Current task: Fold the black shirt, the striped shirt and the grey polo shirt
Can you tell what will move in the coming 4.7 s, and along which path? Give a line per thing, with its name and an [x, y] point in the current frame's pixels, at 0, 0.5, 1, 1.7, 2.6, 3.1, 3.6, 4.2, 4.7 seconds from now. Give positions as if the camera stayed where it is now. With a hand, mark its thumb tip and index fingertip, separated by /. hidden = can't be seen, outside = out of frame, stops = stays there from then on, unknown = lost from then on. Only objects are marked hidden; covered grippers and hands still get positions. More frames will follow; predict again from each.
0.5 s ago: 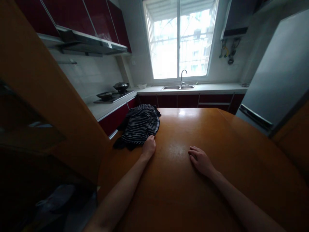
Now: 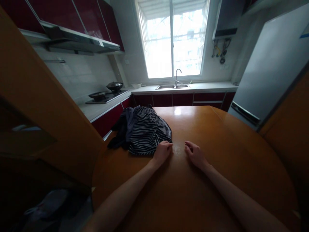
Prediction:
black shirt with white stripes: [150, 132] [166, 144] [170, 144] [193, 140] [185, 147] [187, 148] [188, 148] [185, 127] [185, 125]
left hand: [170, 146]/[174, 146] [178, 149]/[180, 146] [177, 147]/[178, 140] [167, 135]/[169, 133] [161, 140]/[161, 134] [164, 134]/[164, 133] [159, 137]/[159, 136] [162, 118]/[163, 119] [155, 120]/[157, 120]
right hand: [187, 146]/[184, 142] [189, 145]/[190, 142] [197, 149]/[193, 145] [205, 141]/[206, 137] [204, 140]/[202, 135] [204, 135]/[203, 132] [213, 139]/[212, 139] [206, 115]/[205, 116] [218, 121]/[216, 122]

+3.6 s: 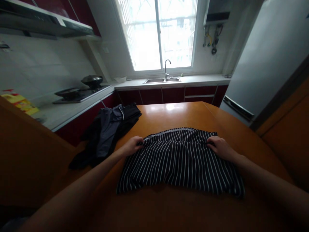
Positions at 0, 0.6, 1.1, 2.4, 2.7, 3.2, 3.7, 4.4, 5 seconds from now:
black shirt with white stripes: [179, 160] [176, 131] [175, 132] [177, 150] [178, 151] [178, 153] [181, 175] [183, 177] [178, 167]
left hand: [143, 147]/[144, 145] [147, 121]/[149, 121] [134, 128]/[138, 126] [165, 155]/[164, 148] [165, 157]/[165, 151] [160, 166]/[166, 159] outside [138, 139]/[138, 138] [143, 124]/[140, 122]
right hand: [208, 145]/[206, 144] [199, 115]/[198, 117] [215, 126]/[212, 127] [194, 155]/[193, 150] [194, 157]/[193, 154] [202, 168]/[200, 168] outside [214, 139]/[212, 140] [204, 121]/[205, 119]

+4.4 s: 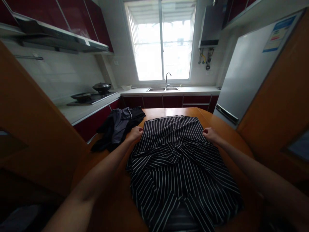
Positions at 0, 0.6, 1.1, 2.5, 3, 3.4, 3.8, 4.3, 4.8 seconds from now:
black shirt with white stripes: [179, 164] [175, 159] [175, 159] [177, 153] [177, 153] [177, 153] [178, 153] [176, 156] [175, 157]
left hand: [143, 132]/[144, 132] [147, 123]/[145, 122] [146, 119]/[146, 118] [173, 120]/[173, 117] [158, 116]/[156, 115] [166, 125]/[165, 122] [167, 136]/[167, 133] [168, 144]/[170, 142] [92, 150]/[93, 149]
right hand: [203, 133]/[202, 134] [197, 122]/[198, 121] [195, 118]/[197, 117] [182, 117]/[183, 114] [186, 116]/[188, 115] [178, 121]/[177, 118] [182, 129]/[181, 131] [180, 141]/[179, 138] [181, 141]/[179, 138]

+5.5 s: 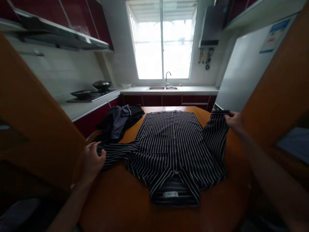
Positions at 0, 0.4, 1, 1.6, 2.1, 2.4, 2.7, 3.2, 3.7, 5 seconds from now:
black shirt with white stripes: [174, 150] [171, 147] [173, 147] [173, 147] [175, 148] [175, 149] [175, 156] [175, 155] [175, 155] [171, 147]
left hand: [104, 149]/[101, 142] [122, 155]/[125, 150] [137, 176]/[141, 176] [141, 198]/[153, 184] [154, 214]/[164, 201] [154, 201]/[159, 201] outside/[162, 230] [151, 198]/[157, 177] [149, 208]/[156, 183] [134, 187]/[139, 184]
right hand: [224, 115]/[224, 115] [243, 135]/[247, 130] [197, 162]/[192, 155] [197, 202]/[183, 179] [205, 200]/[192, 200] [202, 203]/[192, 208] [205, 222]/[200, 230] [146, 167]/[139, 160] [142, 141]/[141, 135] [142, 124]/[142, 119]

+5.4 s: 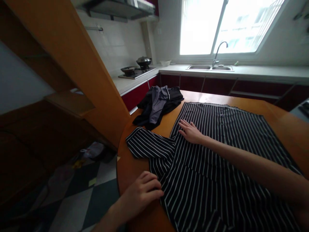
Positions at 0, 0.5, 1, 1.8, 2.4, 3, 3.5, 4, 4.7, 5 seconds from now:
left hand: [160, 195]/[164, 196] [156, 199]/[157, 202] [190, 195]/[195, 173] [198, 163]/[195, 147] [197, 163]/[196, 148] [193, 161]/[195, 147] [193, 159]/[194, 147] [191, 159]/[191, 146] [193, 157]/[192, 145] [195, 157]/[193, 145]

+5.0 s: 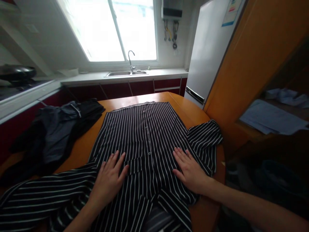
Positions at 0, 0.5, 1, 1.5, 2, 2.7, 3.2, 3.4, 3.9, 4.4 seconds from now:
left hand: [126, 165]/[124, 154] [142, 188]/[147, 168] outside/[192, 224] outside outside/[151, 210] [139, 159]/[138, 147] [137, 158]/[131, 146] [140, 160]/[135, 148] [134, 162]/[129, 150] [134, 164]/[130, 152]
right hand: [174, 169]/[173, 151] [177, 185]/[170, 167] [189, 188]/[178, 181] [187, 186]/[176, 175] [175, 216]/[163, 192] [142, 153]/[139, 142] [143, 152]/[142, 140] [144, 151]/[142, 140] [131, 148]/[125, 141] [128, 122]/[126, 117]

